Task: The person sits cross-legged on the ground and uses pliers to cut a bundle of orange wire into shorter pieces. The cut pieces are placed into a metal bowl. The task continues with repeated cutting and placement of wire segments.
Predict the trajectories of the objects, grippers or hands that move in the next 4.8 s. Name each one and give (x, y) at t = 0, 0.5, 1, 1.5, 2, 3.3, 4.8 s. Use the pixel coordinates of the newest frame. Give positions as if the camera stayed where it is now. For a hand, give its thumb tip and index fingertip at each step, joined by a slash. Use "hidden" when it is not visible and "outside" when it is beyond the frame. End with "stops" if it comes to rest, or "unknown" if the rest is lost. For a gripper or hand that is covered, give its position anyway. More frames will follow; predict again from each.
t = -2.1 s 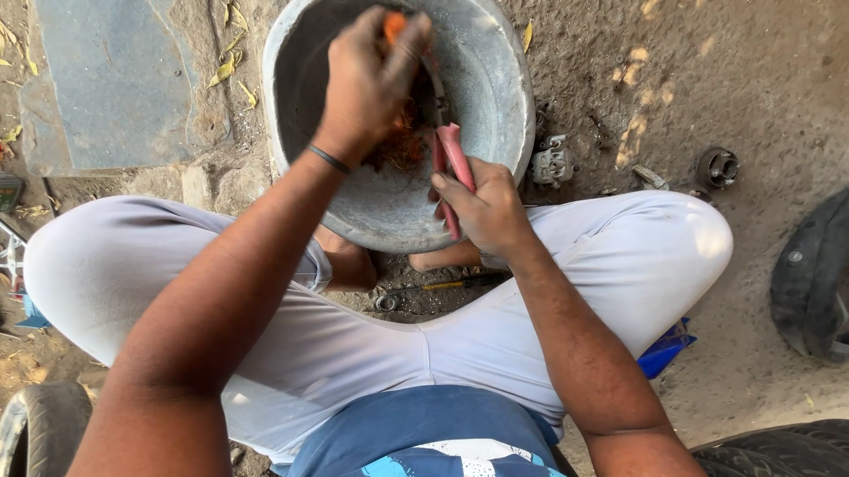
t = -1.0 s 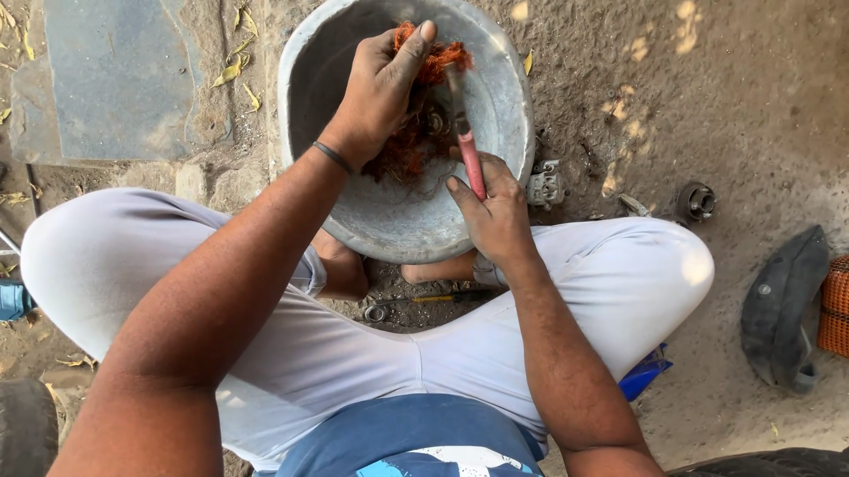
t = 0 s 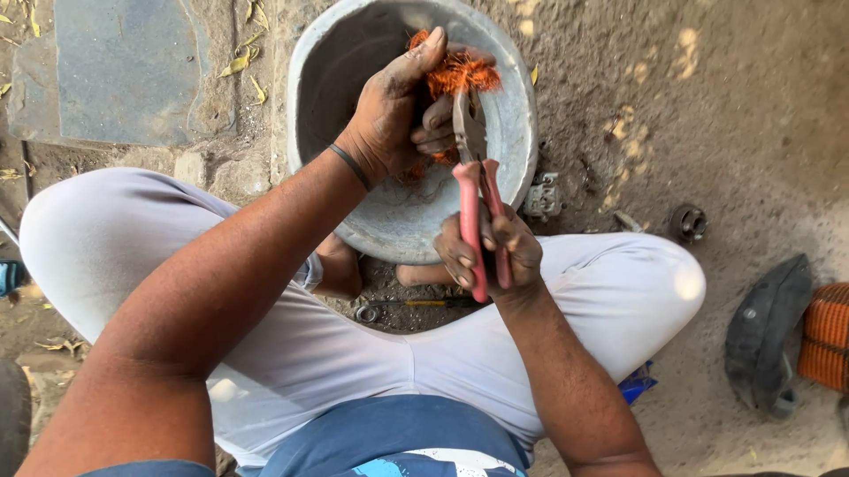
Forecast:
pink-handled pliers: (475, 183) (475, 146) (456, 159) (472, 178) (482, 156) (437, 179) (461, 167)
bundle of orange wire: (454, 69) (450, 58) (443, 60) (448, 61) (457, 67) (407, 41) (435, 63)
left hand: (427, 38)/(471, 75) (447, 38)/(446, 75) (469, 66)/(432, 87) (448, 45)/(475, 62) (451, 51)/(482, 39) (412, 40)/(407, 13) (434, 48)/(446, 53)
right hand: (506, 218)/(492, 244) (458, 187)/(457, 169) (443, 196)/(454, 196) (497, 213)/(482, 236) (498, 187)/(483, 209) (434, 207)/(428, 218) (460, 206)/(448, 192)

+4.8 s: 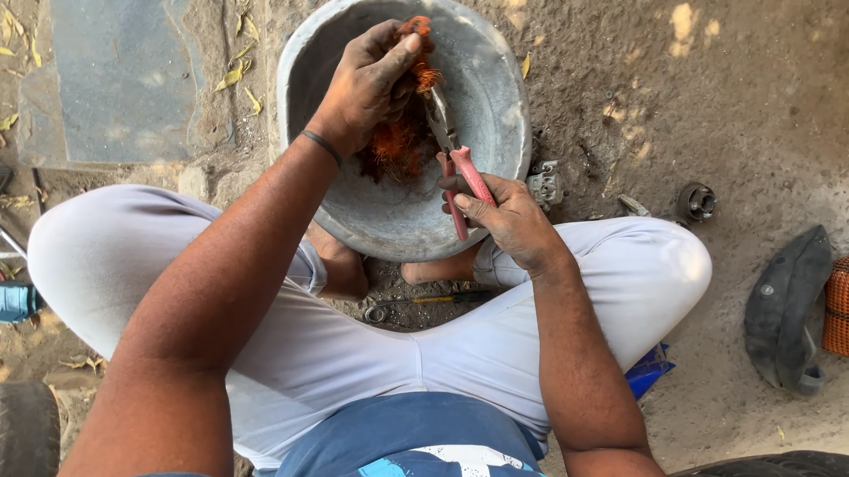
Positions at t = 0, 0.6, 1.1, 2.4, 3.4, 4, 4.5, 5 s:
pink-handled pliers: (454, 159) (432, 163) (407, 184) (467, 179) (459, 137) (453, 155) (437, 167) (456, 158)
bundle of orange wire: (419, 56) (413, 57) (391, 100) (457, 62) (428, 58) (388, 56) (409, 79) (398, 73)
left hand: (416, 40)/(429, 44) (397, 17)/(405, 24) (377, 28)/(361, 21) (402, 115)/(397, 94) (429, 77)/(425, 67) (400, 57)/(400, 59) (416, 70)/(420, 76) (400, 68)/(401, 76)
right hand: (456, 197)/(443, 185) (433, 200)/(417, 193) (422, 199)/(402, 203) (455, 230)/(451, 226) (444, 179)/(455, 150) (445, 189)/(435, 186) (435, 205)/(445, 212) (451, 202)/(460, 191)

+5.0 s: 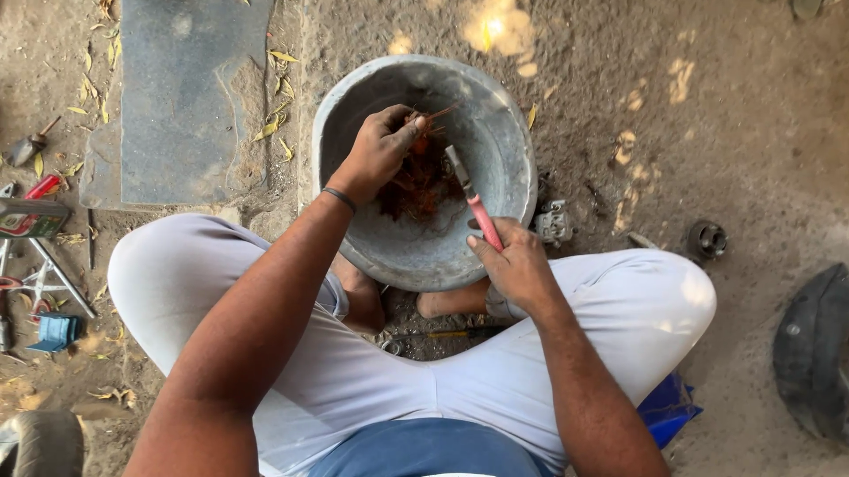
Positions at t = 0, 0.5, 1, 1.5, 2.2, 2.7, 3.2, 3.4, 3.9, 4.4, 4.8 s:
pink-handled pliers: (474, 200) (476, 197) (476, 199) (456, 199) (453, 222) (464, 211) (478, 197) (476, 196) (470, 203) (449, 211) (456, 211)
bundle of orange wire: (422, 127) (441, 137) (446, 138) (420, 124) hidden hidden (435, 124) (448, 131) (445, 130) (421, 130) (429, 118)
left hand: (424, 123)/(424, 129) (447, 154)/(451, 128) (454, 152)/(453, 126) (432, 110)/(430, 124) (462, 155)/(451, 151) (430, 132)/(419, 118) (416, 121)/(432, 98) (433, 133)/(450, 115) (452, 132)/(449, 121) (446, 123)/(427, 135) (460, 116)/(444, 107)
right hand: (470, 239)/(477, 230) (472, 236)/(482, 216) (472, 233)/(486, 237) (452, 230)/(458, 239) (455, 250)/(472, 258) (467, 246)/(479, 244) (474, 238)/(483, 215) (470, 235)/(477, 210) (467, 239)/(480, 235) (444, 244)/(460, 249) (457, 239)/(449, 251)

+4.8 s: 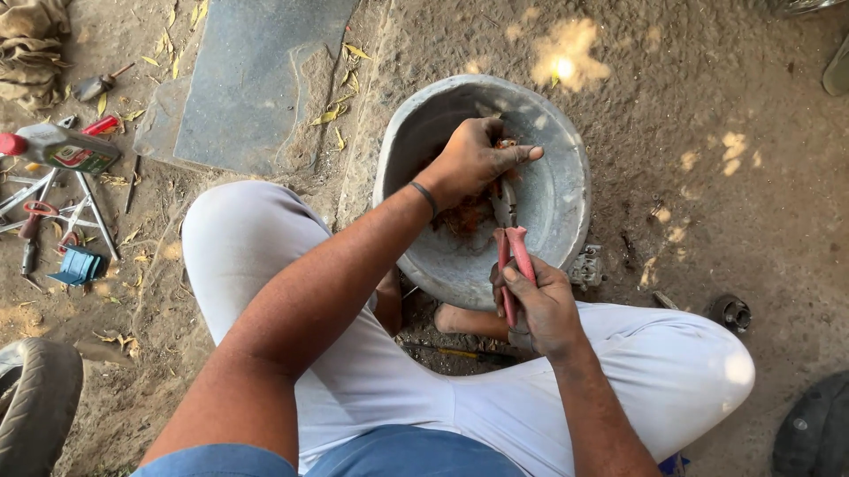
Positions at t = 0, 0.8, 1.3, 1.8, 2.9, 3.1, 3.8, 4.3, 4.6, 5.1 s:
pink-handled pliers: (511, 241) (520, 236) (547, 228) (534, 233) (537, 239) (527, 243) (537, 241) (537, 240) (536, 243) (520, 248)
bundle of orange wire: (505, 147) (524, 159) (507, 140) (521, 162) (528, 159) (527, 153) (525, 174) (538, 161) (537, 165) (518, 165)
left hand: (538, 153)/(520, 140) (525, 151)/(519, 158) (511, 155)/(508, 136) (513, 179)/(526, 153) (523, 176)/(554, 144) (521, 169)/(544, 134) (517, 183)/(553, 164) (522, 173)/(551, 148) (526, 179)/(549, 160) (540, 167)/(526, 169)
right hand: (506, 268)/(495, 278) (509, 271)/(501, 261) (533, 265)/(530, 250) (519, 270)/(523, 257) (550, 268)/(521, 257) (541, 272)/(514, 263) (562, 272)/(520, 266) (564, 273)/(519, 266) (551, 263)/(527, 285) (516, 270)/(506, 275)

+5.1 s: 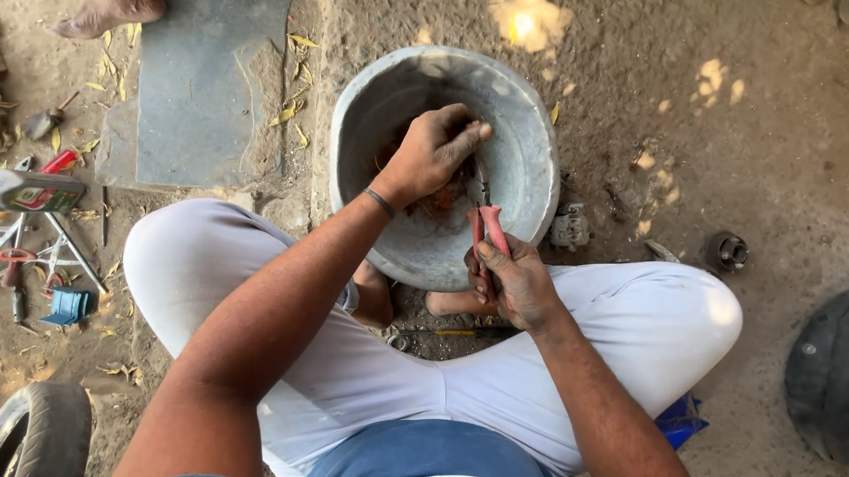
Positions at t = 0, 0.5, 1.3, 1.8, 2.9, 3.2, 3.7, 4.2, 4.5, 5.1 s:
pink-handled pliers: (486, 220) (479, 204) (482, 212) (489, 225) (493, 206) (477, 211) (486, 211) (482, 221) (488, 218) (502, 219)
bundle of orange wire: (468, 133) (453, 140) (472, 132) (485, 147) hidden hidden (450, 140) (461, 135) (472, 136) (490, 142)
left hand: (490, 131)/(479, 136) (456, 111)/(458, 137) (470, 108)/(453, 144) (501, 151)/(481, 159) (491, 133)/(478, 132) (434, 85)/(421, 86) (454, 104)/(458, 114) (456, 116)/(472, 114) (457, 117)/(482, 113) (495, 138)/(501, 134)
right hand: (485, 243)/(476, 250) (472, 235)/(490, 228) (492, 248)/(475, 238) (480, 262)/(476, 246) (480, 239)/(502, 216) (477, 253)/(488, 233) (494, 257)/(503, 247) (493, 267)/(474, 245) (508, 275)/(479, 234) (510, 244)/(494, 242)

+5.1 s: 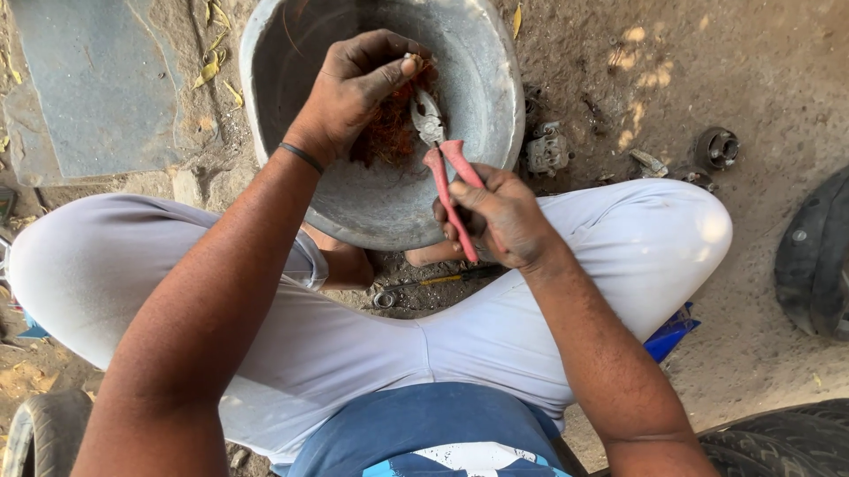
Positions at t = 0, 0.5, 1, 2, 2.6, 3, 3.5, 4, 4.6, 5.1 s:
pink-handled pliers: (444, 159) (416, 158) (417, 164) (429, 175) (410, 460) (258, 414) (465, 113) (437, 120) (436, 123) (390, 138)
bundle of orange wire: (413, 70) (383, 74) (378, 68) (363, 61) (366, 107) (362, 91) (384, 67) (378, 41) (383, 49) (349, 34)
left hand: (415, 64)/(425, 57) (399, 57)/(394, 72) (387, 46)/(384, 63) (380, 81)/(361, 62) (367, 119)/(363, 87) (356, 108)/(370, 68) (376, 72)/(383, 43) (372, 30)/(377, 28) (379, 44)/(385, 38) (377, 24)/(376, 23)
right hand: (456, 186)/(440, 186) (413, 202)/(426, 208) (418, 210)/(440, 217) (438, 215)/(443, 215) (387, 457)/(401, 417) (423, 384)/(415, 360) (452, 161)/(446, 137) (443, 171)/(454, 141) (441, 171)/(460, 156) (396, 186)/(408, 200)

